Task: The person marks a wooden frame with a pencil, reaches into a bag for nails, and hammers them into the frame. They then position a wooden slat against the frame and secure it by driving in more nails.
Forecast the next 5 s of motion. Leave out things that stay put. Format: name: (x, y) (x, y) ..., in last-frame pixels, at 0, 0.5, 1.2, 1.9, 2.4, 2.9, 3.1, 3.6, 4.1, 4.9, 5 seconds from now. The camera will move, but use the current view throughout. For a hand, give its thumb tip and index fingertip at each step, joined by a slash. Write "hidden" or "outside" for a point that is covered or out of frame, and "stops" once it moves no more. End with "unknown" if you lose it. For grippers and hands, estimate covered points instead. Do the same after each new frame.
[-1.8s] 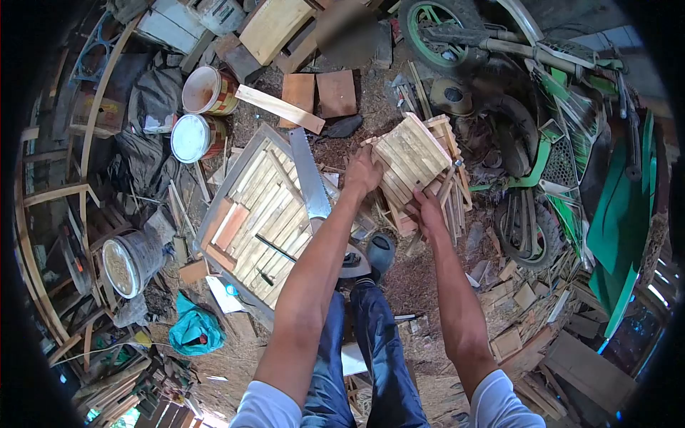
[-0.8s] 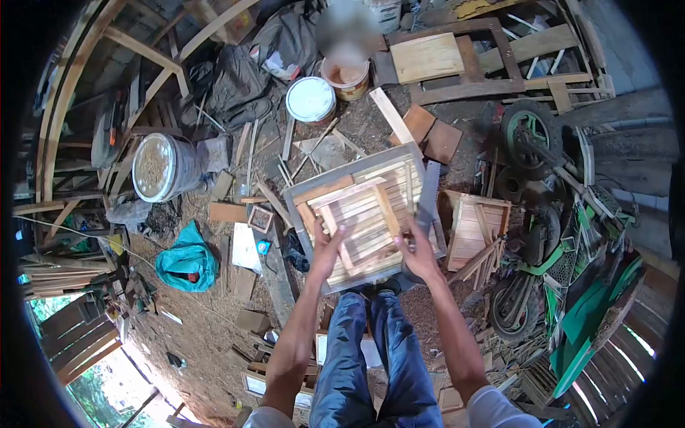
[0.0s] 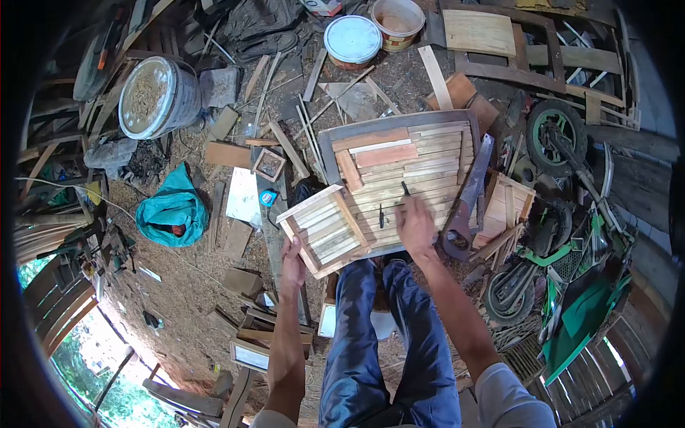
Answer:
square slatted wooden frame: (323, 230) (329, 231) (390, 213) stops
long thin black blade: (408, 195) (408, 195) (440, 189) (433, 196) (355, 182) (367, 192) (366, 198) (347, 206) (284, 202) (258, 180) (261, 181)
short dark pencil: (381, 217) (405, 209) hidden hidden (404, 206) (414, 208) hidden hidden hidden hidden hidden
left hand: (294, 236)/(297, 224) (303, 236)/(304, 223) (366, 208)/(358, 199) (432, 217)/(428, 206) (356, 187)/(359, 181) (367, 195)/(370, 193) (370, 201)/(372, 200) (351, 211)/(358, 213) (282, 215)/(285, 209) (263, 193)/(260, 186) (263, 195)/(260, 188)
right hand: (395, 211)/(403, 199) (403, 209)/(410, 205) (439, 198)/(444, 195) (432, 208)/(429, 203) (405, 211)/(406, 201) (403, 209)/(402, 201) (405, 212)/(403, 204) (380, 211)/(378, 207) (295, 227)/(299, 218) (275, 192)/(270, 188) (278, 192)/(273, 188)

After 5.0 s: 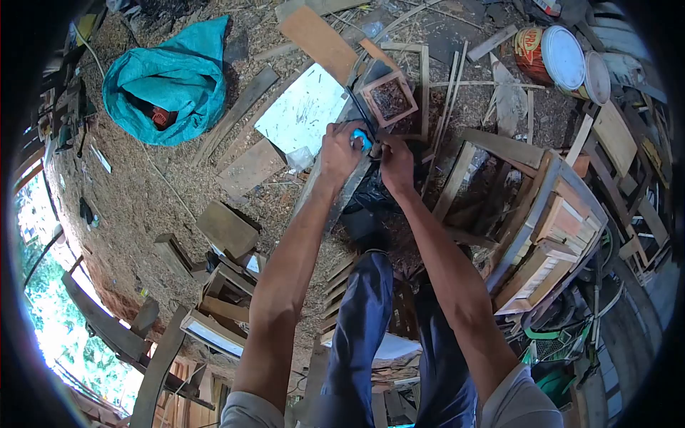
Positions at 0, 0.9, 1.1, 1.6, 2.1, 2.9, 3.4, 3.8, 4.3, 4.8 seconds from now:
small wooden box of nails: (389, 98) (389, 98) (389, 98) (396, 107) (608, 230) (594, 232) stops
hammer with wooden handle: (531, 313) (531, 313) (531, 313) (531, 313) (531, 313) (531, 313) (531, 313) (531, 304) (542, 323) (549, 317)
left hand: (358, 138)/(360, 124) (361, 152)/(355, 141) (370, 133)/(362, 115) (384, 117)/(371, 109) (605, 230)/(610, 210) (574, 292)/(580, 279) (544, 334)/(545, 328) (526, 307)/(527, 299) (549, 329)/(554, 323) (544, 321)/(552, 315)
right hand: (384, 148)/(381, 137) (406, 156)/(412, 141) (408, 132)/(419, 117) (410, 123)/(421, 117) (600, 260)/(604, 250) (575, 294)/(583, 282) (541, 333)/(541, 330) (539, 309)/(534, 311) (556, 323)/(553, 319) (563, 319)/(558, 303)

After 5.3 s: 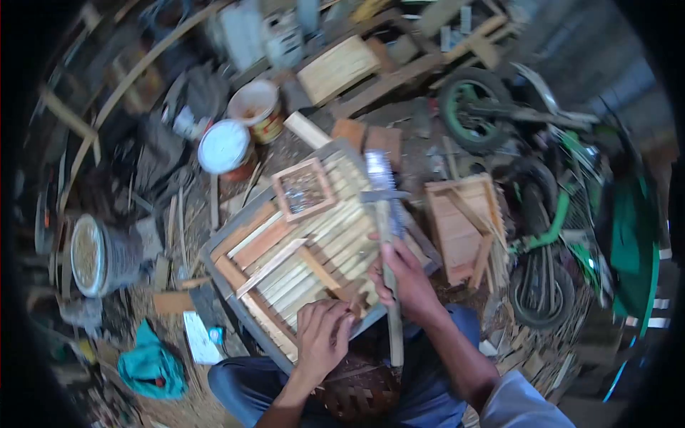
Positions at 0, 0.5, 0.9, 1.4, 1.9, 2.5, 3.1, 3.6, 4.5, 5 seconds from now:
square slatted wooden frame: (295, 295) (295, 295) (295, 295) (295, 295) (295, 295) (295, 295) (295, 295) (299, 339) (300, 333) (301, 333)
hammer with wooden handle: (389, 267) (550, 298) (506, 297) (545, 313) (499, 317) (336, 260) (335, 268) (346, 323) (344, 313) (344, 310)
thin wooden slat: hidden hidden (502, 275) (528, 274) (409, 306) (274, 282) (275, 277) (279, 312) (280, 302) (281, 300)
left hand: (349, 318)/(345, 304) (499, 305)/(498, 293) (493, 275)/(501, 272) (525, 278)/(531, 268) (363, 339)/(360, 318) (244, 308)/(242, 302) (247, 305)/(245, 299) (246, 322)/(244, 315) (260, 321)/(250, 307) (261, 320)/(250, 306)
right hand: (385, 245)/(370, 237) (543, 276)/(537, 274) (497, 291)/(501, 291) (542, 299)/(541, 296) (473, 282)/(469, 270) (305, 251)/(312, 240) (318, 261)/(315, 244) (327, 312)/(321, 296) (331, 307)/(323, 295) (326, 310)/(319, 291)

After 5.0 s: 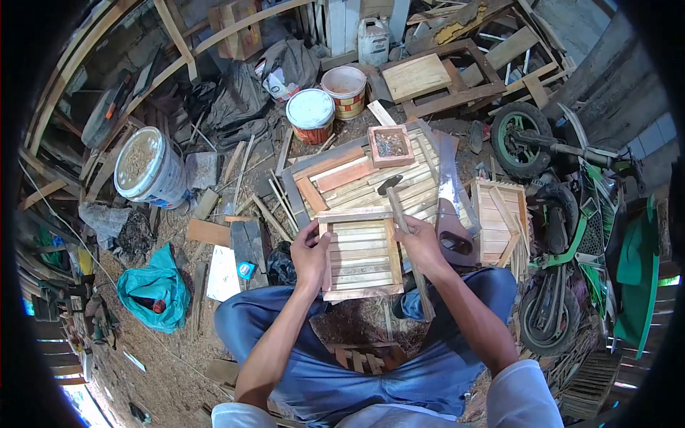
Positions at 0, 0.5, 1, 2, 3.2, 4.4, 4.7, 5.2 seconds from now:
hammer with wooden handle: (407, 238) (431, 218) (458, 200) (464, 206) (446, 213) (414, 236) (428, 232) (428, 236)
left hand: (328, 234)/(319, 223) (355, 211)/(347, 201) (380, 149)/(384, 141) (387, 138)/(391, 134) (409, 195)/(407, 191) (382, 227)/(383, 218) (381, 205)/(380, 199) (380, 201)/(381, 199)
right hand: (391, 235)/(387, 221) (418, 205)/(416, 192) (449, 187)/(445, 177) (454, 188)/(452, 176) (430, 196)/(426, 199) (396, 222)/(393, 226) (412, 215)/(410, 212) (412, 216)/(411, 214)

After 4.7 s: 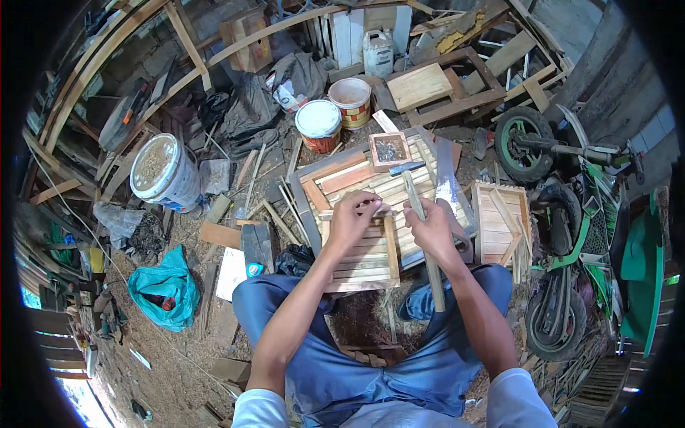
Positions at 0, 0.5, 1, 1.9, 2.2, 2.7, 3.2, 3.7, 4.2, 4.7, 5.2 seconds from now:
hammer with wooden handle: (423, 228) (423, 231) (402, 236) (376, 280) (353, 272) (343, 264) (335, 260) (335, 257) (332, 253) (338, 258) (337, 258)
left hand: (378, 202)/(377, 198) (378, 199)/(378, 198) (372, 220)/(375, 219) (345, 273)/(346, 269) (318, 258)/(317, 247) (311, 231)/(307, 228) stops
right hand: (407, 212)/(406, 210) (406, 212)/(407, 211) (379, 226)/(380, 225) (352, 276)/(355, 275) (328, 262)/(333, 254) (325, 265)/(332, 253) (324, 257)/(325, 237) stops

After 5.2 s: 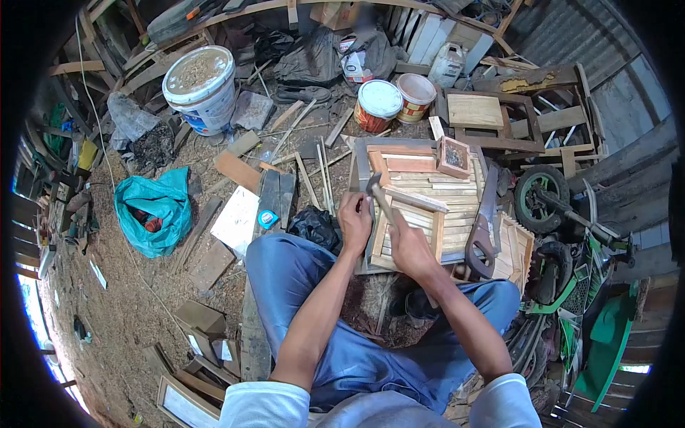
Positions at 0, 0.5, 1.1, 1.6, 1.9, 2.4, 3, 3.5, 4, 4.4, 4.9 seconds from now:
hammer with wooden handle: (400, 233) (403, 224) (412, 231) (408, 234) (403, 233) (401, 233) (401, 227) (447, 210) (470, 212) (478, 207) (465, 218)
left hand: (367, 199)/(366, 196) (367, 200)/(366, 197) (355, 189)/(355, 184) (369, 197)/(365, 195) (370, 198)/(366, 197) (370, 197)/(366, 196) (370, 196)/(367, 196) (377, 181)/(376, 177) (455, 189)/(455, 189) (461, 195)/(460, 194) (433, 193)/(438, 190)
right hand: (391, 229)/(394, 207) (399, 225)/(401, 200) (406, 228)/(408, 207) (400, 232)/(404, 213) (395, 228)/(400, 208) (393, 229)/(397, 206) (394, 224)/(398, 201) (437, 207)/(441, 197) (460, 203)/(455, 206) (467, 198)/(462, 201) (457, 212)/(459, 212)

